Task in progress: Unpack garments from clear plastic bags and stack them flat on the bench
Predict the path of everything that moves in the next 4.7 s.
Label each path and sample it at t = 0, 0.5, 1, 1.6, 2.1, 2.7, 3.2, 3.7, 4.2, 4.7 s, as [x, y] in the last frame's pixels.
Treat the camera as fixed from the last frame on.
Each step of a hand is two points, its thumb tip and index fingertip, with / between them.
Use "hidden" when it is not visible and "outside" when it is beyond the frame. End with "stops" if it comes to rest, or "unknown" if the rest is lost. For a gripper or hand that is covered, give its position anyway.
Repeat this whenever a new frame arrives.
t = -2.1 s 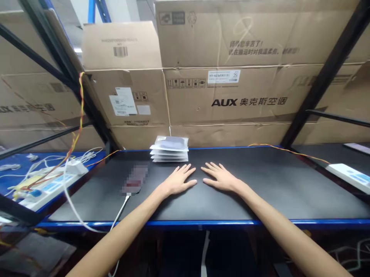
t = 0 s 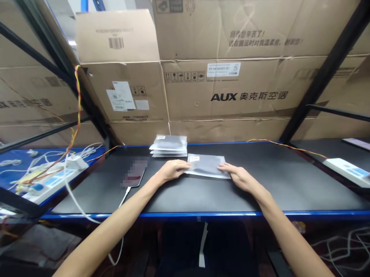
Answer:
clear plastic bag: [206, 166] [208, 164] [209, 164] [203, 162] [201, 162] [202, 162] [201, 162] [203, 161] [207, 153] [209, 150]
navy blue garment: hidden hidden hidden hidden hidden hidden [205, 173] [204, 187] [203, 187] [204, 175]
left hand: [184, 170]/[191, 169] [188, 172]/[191, 172] [190, 172]/[193, 173] [183, 169]/[188, 169] [175, 164]/[182, 164] [197, 172]/[204, 164] [197, 175]/[203, 173] [186, 187]/[200, 187] [187, 187]/[199, 188] [193, 182]/[202, 169]
right hand: [231, 174]/[218, 169] [205, 178]/[198, 176] [193, 174]/[194, 177] [211, 173]/[210, 175] [224, 171]/[221, 173] [219, 175]/[215, 176] [221, 174]/[220, 178] [224, 171]/[220, 170] [217, 164]/[216, 162] [221, 161]/[219, 155]

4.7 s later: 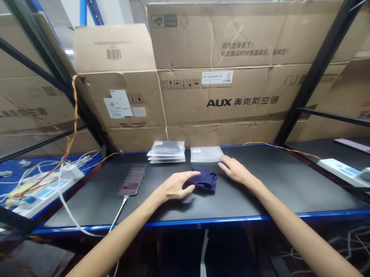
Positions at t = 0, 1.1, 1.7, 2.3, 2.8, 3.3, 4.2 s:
navy blue garment: [203, 180] [206, 182] [206, 182] [200, 182] [201, 182] [201, 183] [201, 192]
left hand: [192, 187]/[201, 174] [180, 177]/[183, 174] [205, 190]/[200, 182] [161, 175]/[160, 173] [168, 177]/[170, 174] [169, 180]/[174, 179] [173, 180]/[177, 181]
right hand: [219, 165]/[217, 159] [225, 187]/[219, 174] [224, 186]/[219, 173] [229, 186]/[224, 173] [231, 183]/[228, 176] [236, 183]/[232, 182] [235, 182]/[232, 184]

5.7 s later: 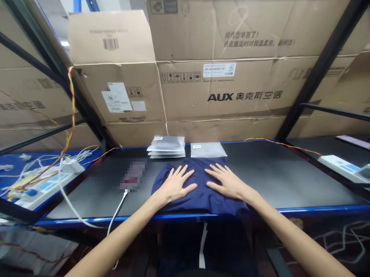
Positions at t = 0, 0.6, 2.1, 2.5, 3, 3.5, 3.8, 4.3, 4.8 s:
clear plastic bag: [168, 142] [168, 142] [204, 167] [202, 166] [201, 167] [205, 164] [204, 164] [200, 165] [197, 164]
left hand: [196, 186]/[195, 171] [192, 181]/[192, 168] [187, 176]/[199, 169] [178, 172]/[183, 175] [182, 173]/[185, 174] [186, 174]/[186, 175] [185, 175]/[187, 176] [181, 170]/[184, 172] [175, 166]/[178, 167]
right hand: [207, 184]/[205, 170] [214, 187]/[209, 172] [226, 172]/[219, 169] [227, 172]/[219, 169] [216, 172]/[208, 169] [190, 181]/[192, 180] [192, 179]/[191, 179] [212, 173]/[209, 174] [224, 173]/[219, 173]

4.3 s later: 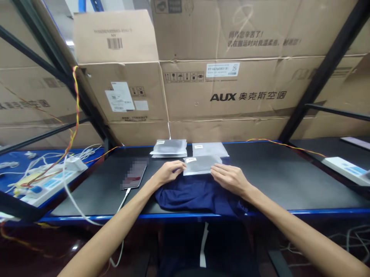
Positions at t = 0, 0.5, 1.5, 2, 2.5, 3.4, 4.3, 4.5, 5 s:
clear plastic bag: [202, 165] [200, 164] [204, 165] [204, 163] [204, 164] [206, 149] stops
black garment: hidden hidden hidden [205, 177] [201, 187] [201, 186] [212, 175] stops
left hand: [183, 169]/[186, 172] [177, 165]/[180, 167] [206, 176]/[207, 162] [196, 180]/[206, 178] [187, 189]/[200, 190] [185, 189]/[199, 190] [206, 182]/[211, 172] [201, 189]/[214, 176] [195, 178]/[205, 177]
right hand: [214, 173]/[211, 174] [226, 173]/[221, 173] [223, 180]/[219, 180] [227, 175]/[223, 176] [223, 176]/[214, 171] [221, 153]/[216, 153] [222, 179]/[215, 173] [228, 177]/[221, 171] [230, 178]/[222, 172]

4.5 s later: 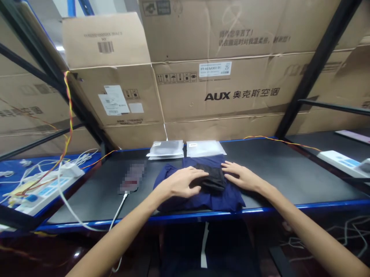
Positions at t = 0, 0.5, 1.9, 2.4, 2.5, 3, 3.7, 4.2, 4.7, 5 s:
black garment: [209, 178] [210, 176] [215, 174] [208, 174] [209, 174] [208, 174] [197, 176] [200, 176] [199, 176] [198, 181]
left hand: [199, 189]/[211, 175] [193, 178]/[203, 177] [209, 167]/[208, 171] [186, 179]/[189, 175] [186, 177]/[189, 174] [200, 178]/[197, 178] [164, 176]/[161, 180] [177, 175]/[179, 170] [174, 176]/[174, 175] [168, 193]/[172, 195]
right hand: [226, 176]/[219, 171] [227, 177]/[219, 171] [228, 178]/[220, 171] [230, 177]/[220, 172] [230, 177]/[220, 172] [230, 178]/[220, 172] [231, 178]/[221, 172] [227, 175]/[228, 177] [231, 183]/[231, 185] [239, 194]/[236, 198]

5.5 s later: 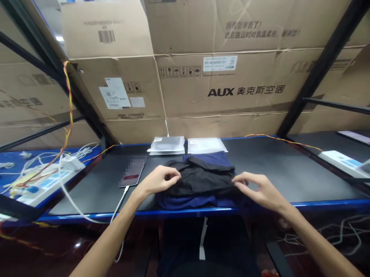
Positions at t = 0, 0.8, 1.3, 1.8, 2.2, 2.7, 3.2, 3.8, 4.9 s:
clear bag with dark garment: [168, 143] [168, 143] [168, 143] [168, 143] [168, 143] [168, 143] [169, 143] [203, 164] [207, 162]
left hand: [177, 178]/[180, 180] [190, 152]/[189, 149] [191, 157]/[191, 154] [193, 192]/[195, 170] [194, 192]/[194, 171] [188, 177]/[189, 164] [166, 149]/[171, 142] [202, 175]/[210, 168] [188, 174]/[190, 174]
right hand: [237, 183]/[234, 184] [226, 151]/[226, 152] [222, 155]/[221, 149] [215, 196]/[208, 173] [215, 196]/[208, 174] [215, 193]/[209, 174] [216, 191]/[209, 175] [223, 176]/[219, 171] [193, 178]/[190, 177]

